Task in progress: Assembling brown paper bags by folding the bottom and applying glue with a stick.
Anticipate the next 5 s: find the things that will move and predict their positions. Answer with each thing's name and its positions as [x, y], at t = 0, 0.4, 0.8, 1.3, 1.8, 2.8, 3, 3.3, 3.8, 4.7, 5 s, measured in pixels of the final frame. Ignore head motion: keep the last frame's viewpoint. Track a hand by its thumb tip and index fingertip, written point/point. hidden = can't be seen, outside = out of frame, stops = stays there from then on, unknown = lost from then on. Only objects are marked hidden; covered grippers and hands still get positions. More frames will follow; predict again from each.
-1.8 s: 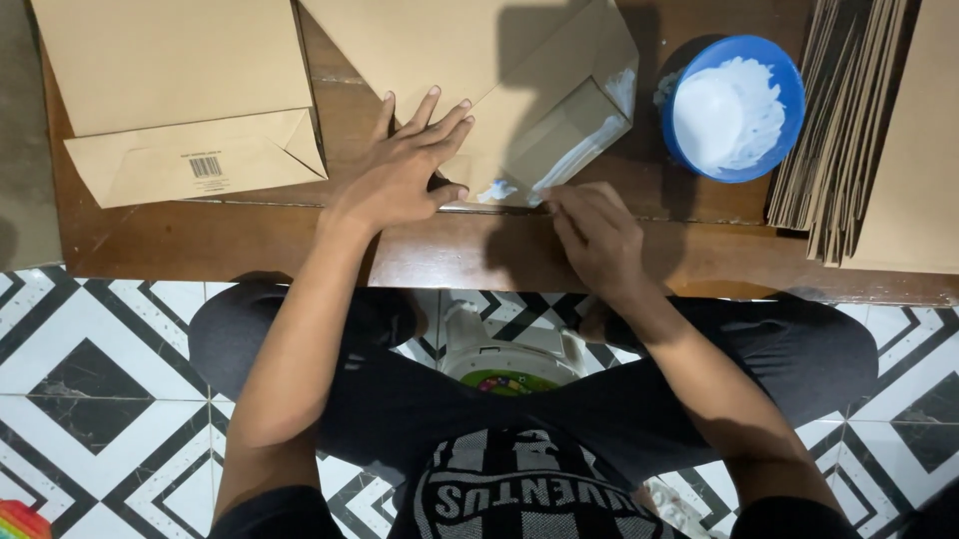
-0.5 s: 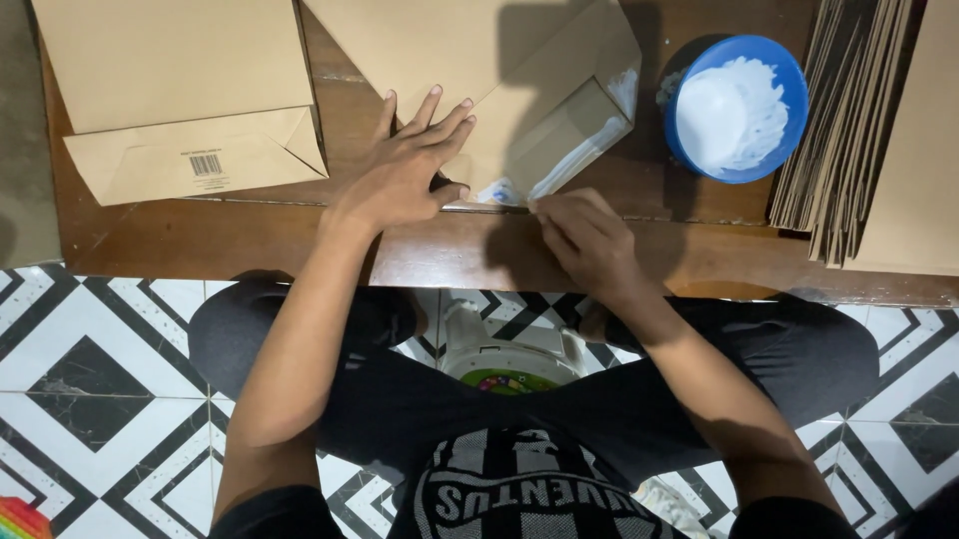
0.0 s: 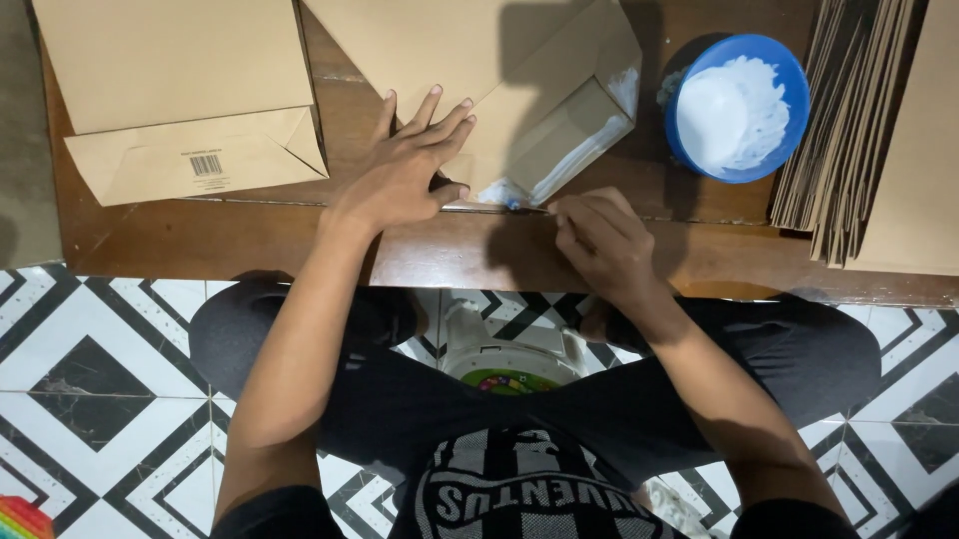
brown paper bag: [475, 67] [474, 65] [480, 66] [505, 71] [516, 70] [528, 67] [529, 64] [524, 66] [531, 75] [524, 65] [518, 64]
thin glue stick: [545, 211] [525, 203] [595, 201] [806, 138] [729, 117] stops
left hand: [465, 195]/[468, 122] [463, 193]/[469, 120] [451, 191]/[467, 122] [405, 171]/[447, 112] [443, 234]/[459, 133] [443, 188]/[449, 137] [445, 183]/[454, 133] [450, 162]/[483, 126] [463, 163]/[466, 113] [452, 148]/[453, 103] [553, 99]/[544, 155]
right hand: [559, 220]/[552, 207] [544, 222]/[538, 206] [620, 201]/[617, 192] [842, 138]/[842, 111] [625, 212]/[592, 173] [579, 197]/[598, 133] [574, 188]/[598, 130] [559, 174]/[581, 126] [510, 144]/[521, 122] [572, 118]/[573, 162] [573, 112]/[578, 159]

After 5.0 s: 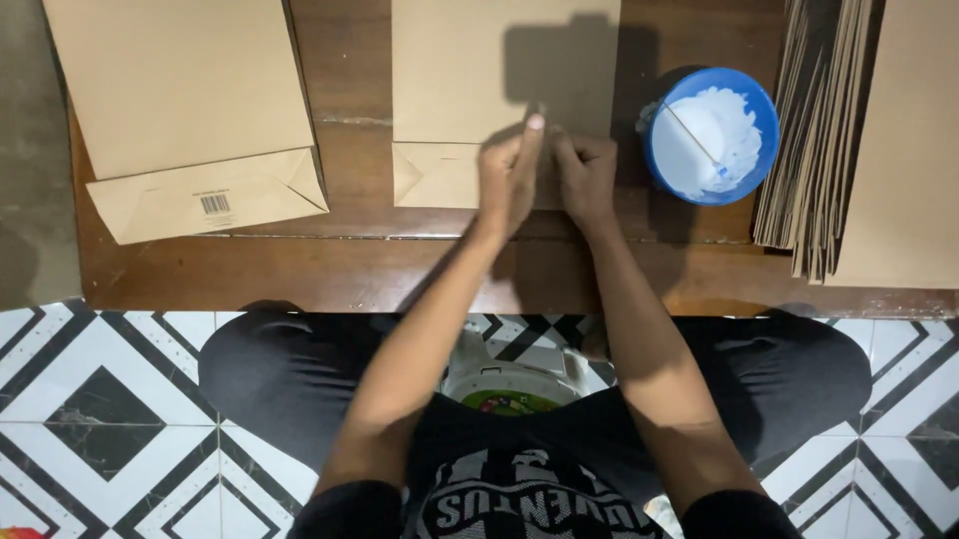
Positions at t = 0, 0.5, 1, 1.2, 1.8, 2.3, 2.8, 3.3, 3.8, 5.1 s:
brown paper bag: [503, 87] [507, 84] [512, 84] [510, 82] [510, 70] [520, 61] [354, 53] [239, 116] [263, 130] [193, 96]
brown paper bag: [905, 142] [905, 142] [905, 142] [905, 142] [905, 142] [905, 142] hidden hidden hidden [946, 206]
left hand: [538, 120]/[531, 175] [453, 105]/[459, 163] [418, 93]/[434, 134] [397, 123]/[394, 139] [441, 206]/[396, 147] [440, 204]/[404, 149] [304, 214]/[243, 161] [176, 262]/[134, 225] [242, 259]/[169, 230] [790, 303]/[792, 261]
right hand: [559, 131]/[566, 177] [567, 125]/[568, 177] [560, 124]/[557, 163] [537, 116]/[544, 164] outside outside outside outside [296, 25]/outside unknown

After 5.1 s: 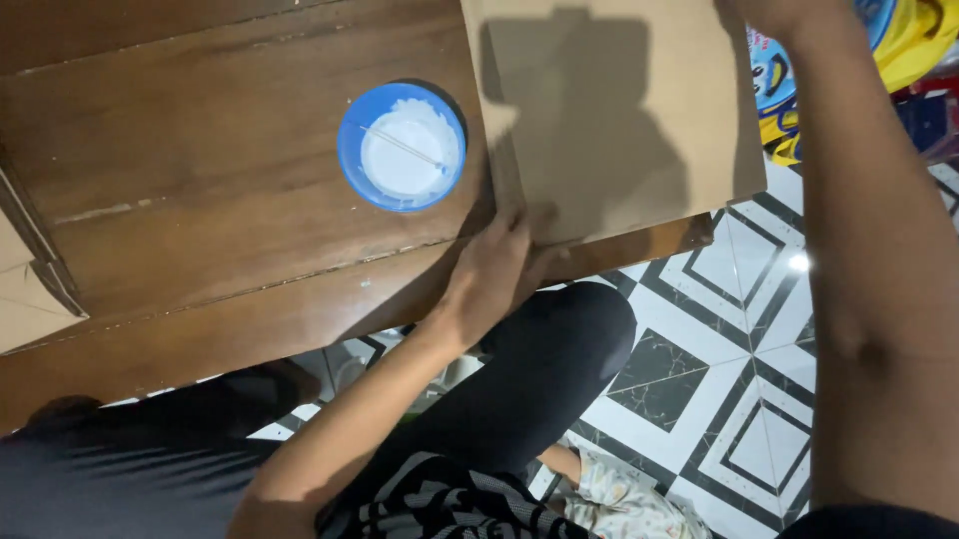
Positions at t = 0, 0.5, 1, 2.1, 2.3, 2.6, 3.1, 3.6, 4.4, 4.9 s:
brown paper bag: [629, 105] [638, 96] [451, 111] [162, 215] [139, 221] [79, 256] [202, 233] [177, 225] [211, 231] [228, 212]
blue glue bowl: [402, 145] [402, 145] [402, 145] [402, 145] [402, 145] [402, 145] [402, 145] [402, 145] [336, 111] [266, 127]
left hand: [563, 250]/[547, 210] [542, 232]/[518, 180] [361, 247]/[328, 199] [156, 338]/[98, 318] [138, 350]/[63, 330] [169, 350]/outside [255, 352]/[267, 336] [308, 340]/[340, 305] [259, 344]/[233, 300] [278, 326]/[253, 287]

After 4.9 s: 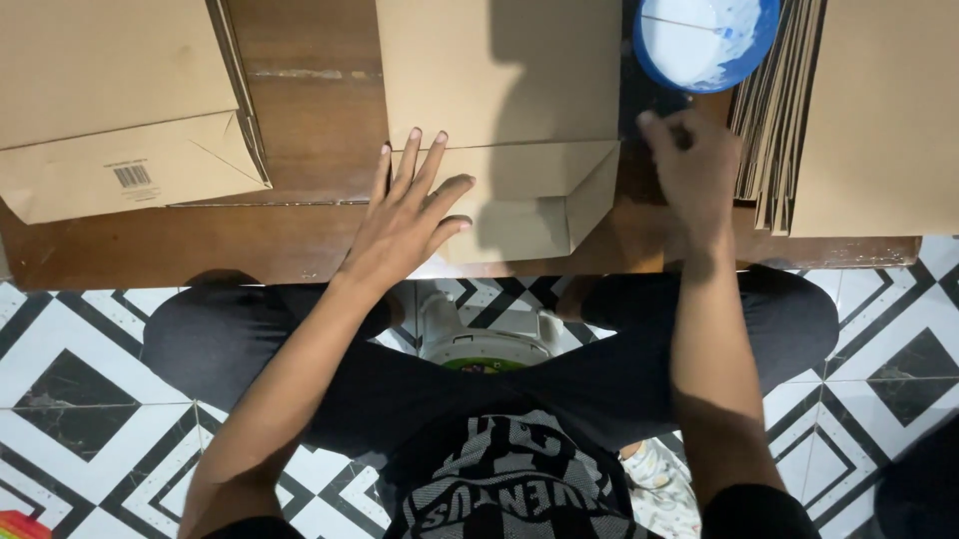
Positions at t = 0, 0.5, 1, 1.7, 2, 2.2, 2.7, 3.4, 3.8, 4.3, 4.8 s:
brown paper bag: [502, 102] [502, 94] [522, 93] [524, 97] [517, 92] [509, 93] stops
thin glue stick: [683, 24] [683, 24] [683, 24] [683, 24] [683, 24] [683, 24] [678, 12] [726, 10] [751, 41] stops
left hand: [469, 225]/[468, 180] [473, 211]/[459, 199] [471, 210]/[458, 150] [454, 210]/[445, 131] [467, 215]/[456, 145] [472, 216]/[468, 150] [480, 215]/[472, 151] stops
right hand: [647, 122]/[651, 132] [552, 210]/[556, 193] [609, 194]/[607, 186] [594, 204]/[596, 133] [586, 212]/[580, 137] [582, 192]/[578, 133] [674, 31]/[681, 4] [721, 14]/outside [740, 31]/[752, 10] [733, 44]/[744, 35] [742, 44]/[752, 31]

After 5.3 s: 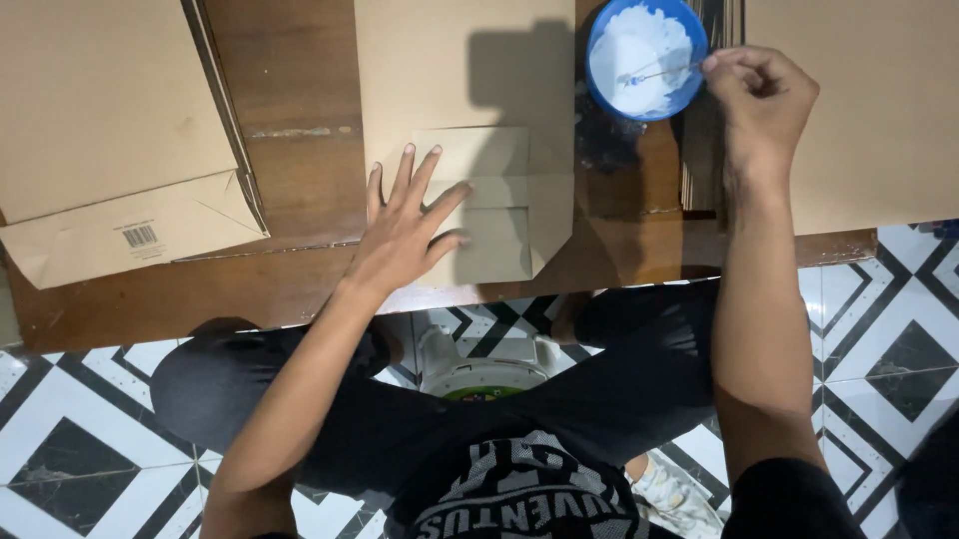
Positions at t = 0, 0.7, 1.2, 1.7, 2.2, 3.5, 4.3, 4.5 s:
thin glue stick: [677, 69] [725, 61] [683, 97] [716, 70] [589, 137] [575, 171] [562, 135] [560, 130]
left hand: [466, 237]/[467, 188] [466, 227]/[456, 175] [468, 226]/[456, 173] [466, 226]/[454, 173] [461, 223]/[457, 176] stops
right hand: [710, 66]/[715, 57] [791, 81]/[787, 85] [710, 98]/[713, 85] [765, 72]/[767, 69] [612, 138]/[618, 132] [591, 173]/[593, 170] [570, 137]/[578, 140] [568, 133]/[575, 134]

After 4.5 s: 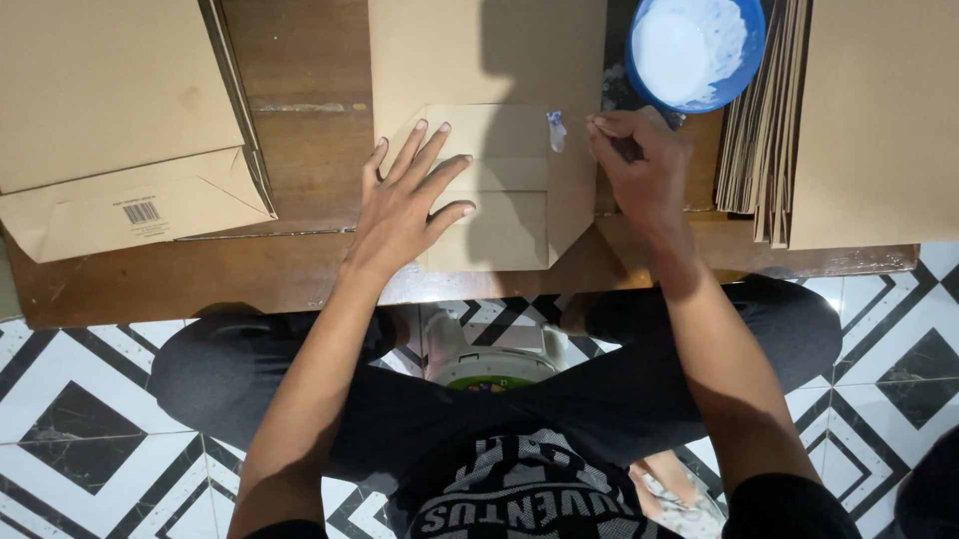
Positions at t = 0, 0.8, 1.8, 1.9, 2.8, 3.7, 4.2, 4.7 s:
thin glue stick: [587, 120] [596, 142] [617, 136] [616, 137] [597, 142] [618, 144] [596, 129] [600, 127]
right hand: [591, 125]/[598, 127] [599, 149]/[610, 148] [630, 135]/[643, 133] [627, 136]/[639, 134] [600, 145]/[603, 136] [633, 138]/[634, 134] [615, 131]/[613, 126] [618, 129]/[615, 126]

